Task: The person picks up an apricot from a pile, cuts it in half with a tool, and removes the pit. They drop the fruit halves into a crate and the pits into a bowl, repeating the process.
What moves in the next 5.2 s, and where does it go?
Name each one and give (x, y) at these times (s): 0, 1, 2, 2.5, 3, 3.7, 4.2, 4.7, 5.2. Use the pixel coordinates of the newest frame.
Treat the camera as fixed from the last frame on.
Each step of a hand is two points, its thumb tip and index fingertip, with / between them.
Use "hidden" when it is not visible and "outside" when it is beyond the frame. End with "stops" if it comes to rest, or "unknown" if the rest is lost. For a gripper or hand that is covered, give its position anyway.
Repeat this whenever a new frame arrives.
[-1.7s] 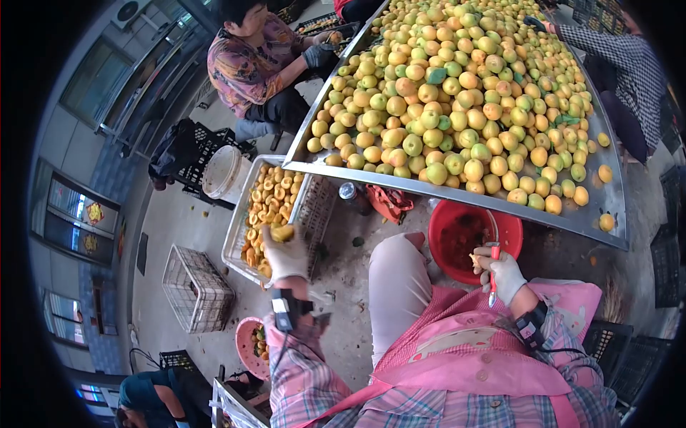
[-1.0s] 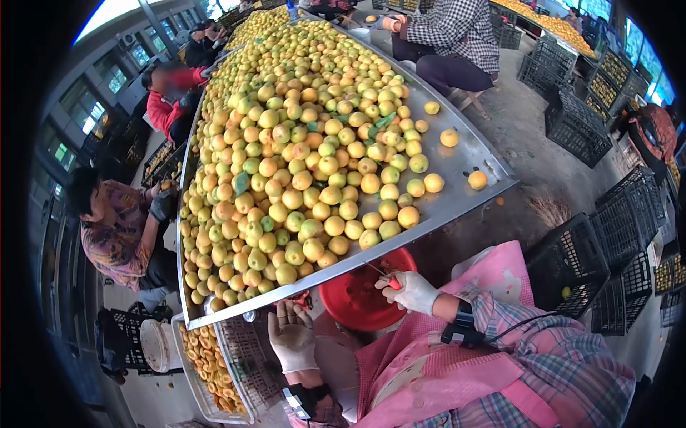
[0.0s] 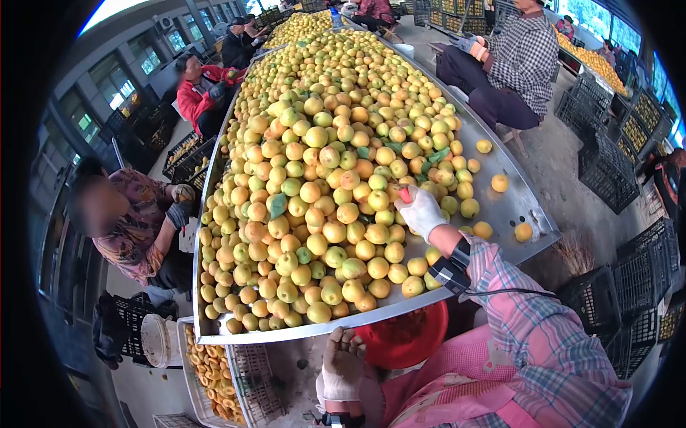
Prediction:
red-handled curved pitting knife: (403, 193) (410, 249) (477, 390) (462, 367) (455, 366) (463, 370) (454, 357) stops
yellow-green apricot: hidden (391, 269) (453, 403) (433, 378) (429, 377) (445, 387) (435, 375) (416, 362) (423, 365)
left hand: (329, 340)/(340, 329) (347, 345)/(353, 323) outside/(452, 376) (451, 399)/(427, 349) (451, 398)/(430, 354) (476, 403)/(444, 365) (453, 390)/(430, 354) (412, 374)/(416, 346) (422, 381)/(420, 343)
right hand: (397, 199)/(400, 195) (398, 283)/(389, 245) (484, 396)/(460, 379) (463, 376)/(460, 377) (458, 376)/(453, 370) (456, 381)/(459, 368) (454, 370)/(446, 371) (448, 372)/(448, 359) (448, 374)/(451, 359)

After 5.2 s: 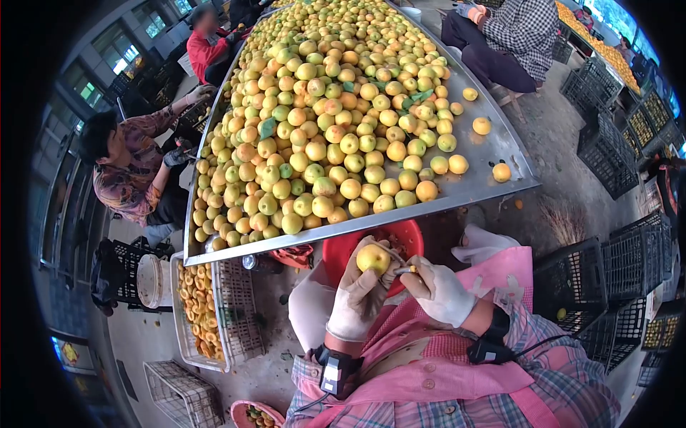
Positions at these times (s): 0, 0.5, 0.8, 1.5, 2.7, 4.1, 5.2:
red-handled curved pitting knife: (405, 266) (408, 268) (405, 271) (392, 271) (412, 266) (419, 277) (414, 296)
yellow-green apricot: (373, 260) (358, 267) (349, 256) (368, 257) (393, 249) (392, 266) (389, 287)
left hand: (367, 272)/(374, 240) (331, 276)/(364, 240) (335, 281)/(346, 237) (351, 257)/(373, 241) (392, 259)/(393, 224) (417, 289)/(385, 244) (409, 291)/(392, 270)
right hand: (402, 281)/(408, 267) (405, 283)/(409, 276) (403, 286)/(405, 282) (388, 284)/(396, 273) (404, 279)/(404, 264) (405, 290)/(407, 274) (396, 311)/(374, 266)

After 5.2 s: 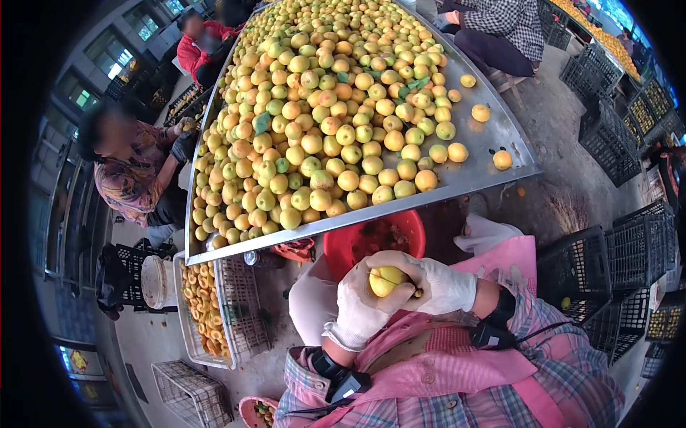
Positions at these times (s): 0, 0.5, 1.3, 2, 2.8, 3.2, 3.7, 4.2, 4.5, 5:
red-handled curved pitting knife: (414, 290) (415, 299) (394, 294) (393, 285) (453, 244) (427, 250) (443, 240) (437, 232) (445, 208) (370, 251)
yellow-green apricot: (388, 281) (394, 292) (367, 282) (214, 309) (389, 288) (395, 302) (393, 286) (399, 301) (377, 277) (345, 263)
left hand: (408, 285)/(390, 263) (403, 307)/(396, 278) (365, 287)/(370, 280) (192, 307)/(210, 293) (350, 257)/(394, 266) (403, 285)/(390, 268) (400, 282)/(384, 259) (400, 293)/(394, 269) (359, 262)/(382, 262) (331, 258)/(342, 255)
right hand: (395, 305)/(371, 260) (399, 316)/(379, 278) (375, 307)/(358, 259) (390, 294)/(383, 306) (405, 246)/(417, 260) (373, 274)/(390, 280) (396, 235)/(415, 255) (401, 242)/(418, 263) (415, 203)/(422, 234) (359, 271)/(353, 257)

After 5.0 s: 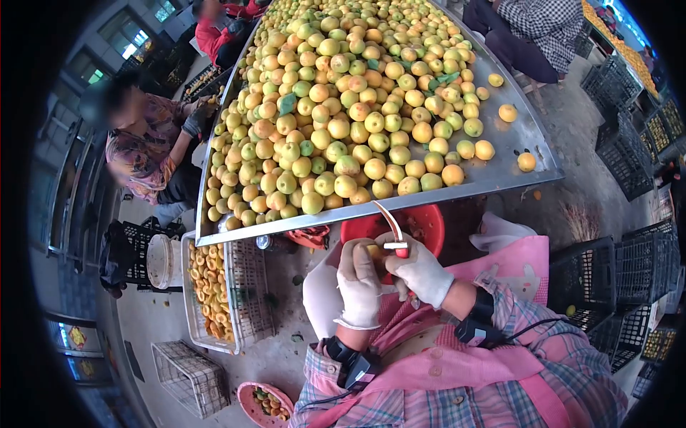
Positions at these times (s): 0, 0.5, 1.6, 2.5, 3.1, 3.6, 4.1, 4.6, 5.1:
red-handled curved pitting knife: (399, 242) (404, 234) (482, 145) (459, 227) (441, 247) (439, 256) (433, 227) (454, 244) (448, 257)
yellow-green apricot: (373, 253) (260, 270) hidden hidden hidden hidden hidden hidden hidden
orange-yellow apricot: (485, 150) (485, 150) (487, 140) (413, 241) (402, 246) (412, 251) (411, 241) (396, 239) (416, 246)
left hand: (360, 247)/(370, 244) (243, 261)/(265, 259) (326, 227)/(345, 222) (410, 259)/(424, 234) (385, 255)/(416, 236) (403, 265)/(425, 234) (409, 249)/(415, 225) (376, 247)/(404, 219) (407, 257)/(425, 231)
right hand: (387, 262)/(380, 247) (388, 240)/(385, 237) (480, 148)/(484, 140) (453, 236)/(442, 207) (436, 261)/(436, 217) (429, 267)/(437, 221) (430, 240)/(425, 207) (456, 244)/(435, 235) (443, 269)/(450, 252)

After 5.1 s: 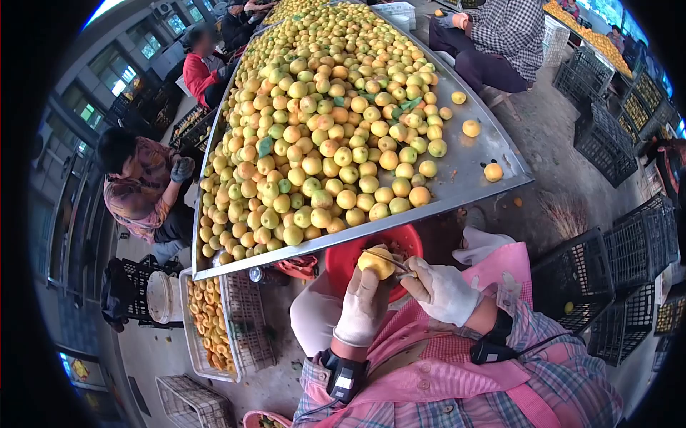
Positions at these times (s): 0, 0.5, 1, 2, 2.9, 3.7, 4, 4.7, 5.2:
red-handled curved pitting knife: (407, 271) (412, 276) (417, 274) (404, 266) (400, 267) (420, 302) (414, 288) stops
orange-yellow apricot: (376, 263) (389, 264) (390, 265) (384, 265) (378, 264) (397, 297) (390, 279) stops
left hand: (364, 273)/(385, 250) (384, 278)/(395, 249) (409, 276)/(387, 245) (410, 276)/(377, 237) (405, 272)/(378, 256) (420, 304)/(408, 281) (412, 294)/(388, 264) (410, 293)/(382, 263) (408, 286)/(389, 263)
right hand: (402, 282)/(410, 266) (402, 285)/(412, 266) (405, 282)/(412, 265) (400, 281)/(401, 265) (398, 285)/(394, 259) (407, 324)/(379, 284) (400, 304)/(388, 244) (393, 299)/(385, 250) (395, 300)/(381, 250)

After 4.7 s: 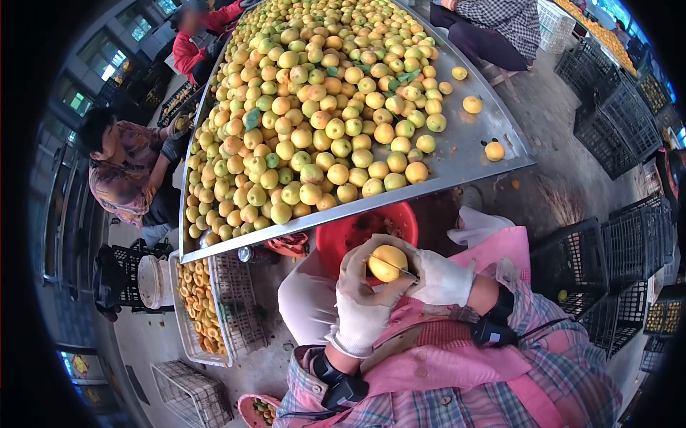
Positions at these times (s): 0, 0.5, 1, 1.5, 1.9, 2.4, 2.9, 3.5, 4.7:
red-handled curved pitting knife: (412, 276) (409, 278) (401, 291) (413, 298) (417, 278) (409, 280) (411, 289) (404, 285) (478, 220)
orange-yellow apricot: (387, 263) (384, 262) (382, 278) (390, 291) (396, 267) (387, 269) (389, 280) (383, 272) (371, 280)
left hand: (408, 279)/(377, 246) (406, 273)/(385, 246) (403, 289)/(378, 268) (409, 302)/(387, 276) (413, 286)/(383, 248) (406, 274)/(389, 262) (405, 282)/(388, 268) (396, 281)/(386, 262) (366, 300)/(372, 253)
right hand: (389, 284)/(380, 231) (390, 286)/(376, 232) (388, 301)/(366, 261) (400, 314)/(373, 280) (398, 294)/(382, 233) (395, 286)/(374, 248) (408, 313)/(374, 269) (397, 304)/(377, 248) (448, 224)/(456, 255)

